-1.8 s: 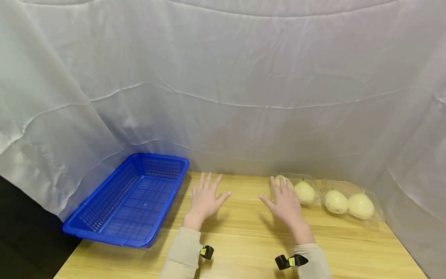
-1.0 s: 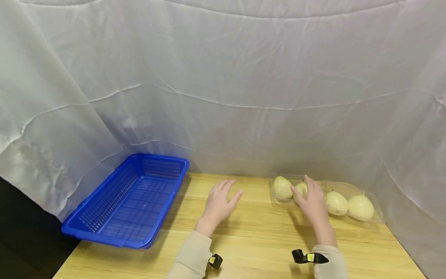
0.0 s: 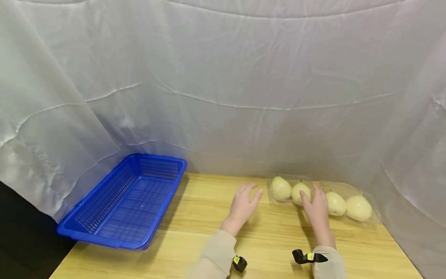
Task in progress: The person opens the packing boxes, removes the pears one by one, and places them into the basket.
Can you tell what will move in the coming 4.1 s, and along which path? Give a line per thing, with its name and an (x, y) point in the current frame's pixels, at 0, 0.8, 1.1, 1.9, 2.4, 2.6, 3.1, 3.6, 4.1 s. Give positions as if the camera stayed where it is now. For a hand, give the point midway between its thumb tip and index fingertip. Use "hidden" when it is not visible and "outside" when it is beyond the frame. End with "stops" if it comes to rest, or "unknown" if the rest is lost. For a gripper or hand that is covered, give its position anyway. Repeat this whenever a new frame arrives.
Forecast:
clear plastic clamshell box: (293, 190) (293, 191) (293, 190) (289, 191) (281, 193) (277, 193) (265, 194) (255, 194) (249, 195)
pale yellow pear: (281, 188) (281, 188) (281, 188) (277, 189) (269, 190) (266, 191) (254, 192) (243, 192) (238, 194)
pale yellow pear: (300, 193) (300, 193) (301, 193) (297, 194) (290, 196) (286, 196) (274, 197) (264, 198) (258, 200)
left hand: (261, 187) (269, 185) (273, 185) (270, 188) (260, 188) (256, 189) (243, 190) (234, 190) (228, 190)
right hand: (309, 186) (307, 189) (307, 189) (305, 189) (297, 189) (293, 190) (279, 191) (268, 192) (262, 194)

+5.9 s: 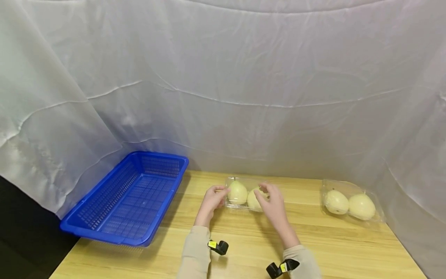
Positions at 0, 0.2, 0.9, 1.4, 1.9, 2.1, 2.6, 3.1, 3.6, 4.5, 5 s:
right hand: (257, 188) (250, 191) (232, 214) (230, 214) (237, 208) (240, 207) (239, 210) (238, 211) stops

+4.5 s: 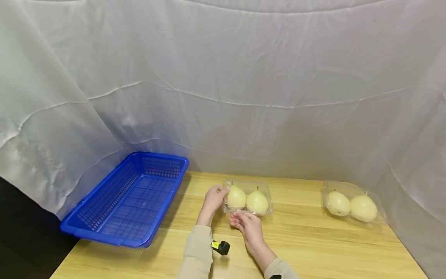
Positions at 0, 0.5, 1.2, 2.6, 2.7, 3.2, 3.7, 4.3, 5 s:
left hand: (228, 191) (228, 191) (229, 189) (230, 194) (230, 194) (231, 192) (234, 194) (232, 185) (229, 179)
right hand: (236, 211) (235, 212) (235, 212) (246, 210) stops

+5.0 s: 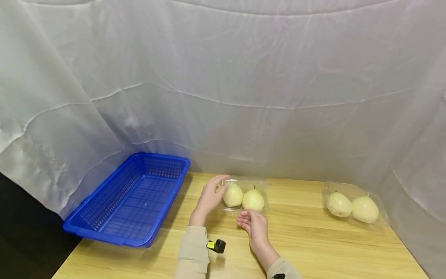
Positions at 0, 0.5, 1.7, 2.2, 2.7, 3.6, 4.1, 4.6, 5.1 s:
pale yellow pear: (233, 195) (233, 195) (233, 195) (234, 198) (233, 204) (231, 210) stops
pale yellow pear: (253, 201) (253, 201) (253, 201) (254, 205) (253, 211) (254, 217) stops
left hand: (230, 180) (226, 176) (223, 184) (224, 189) (222, 194) stops
right hand: (245, 211) (238, 213) (266, 197) (268, 199) (267, 204) stops

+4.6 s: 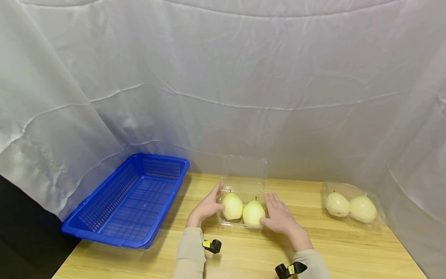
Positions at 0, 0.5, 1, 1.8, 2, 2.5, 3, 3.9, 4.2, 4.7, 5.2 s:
clear plastic clamshell box: (243, 198) (243, 198) (242, 200) (241, 201) (240, 202) (240, 208) stops
left hand: (223, 194) (223, 194) (221, 197) (220, 200) (219, 200) (219, 202) (220, 203) (223, 193) (228, 198) (232, 205) (237, 209)

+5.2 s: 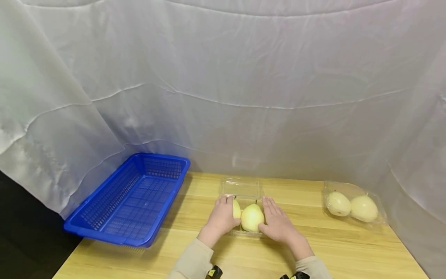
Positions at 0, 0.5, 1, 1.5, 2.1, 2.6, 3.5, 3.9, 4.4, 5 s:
pale yellow pear: (234, 212) (235, 212) (236, 212) (236, 211) (236, 209) (235, 207) (234, 204) (232, 202) (227, 198) (221, 195)
left hand: (237, 209) (238, 211) (238, 212) (238, 211) (239, 209) (239, 206) (238, 203) (235, 200) (230, 196) (224, 193)

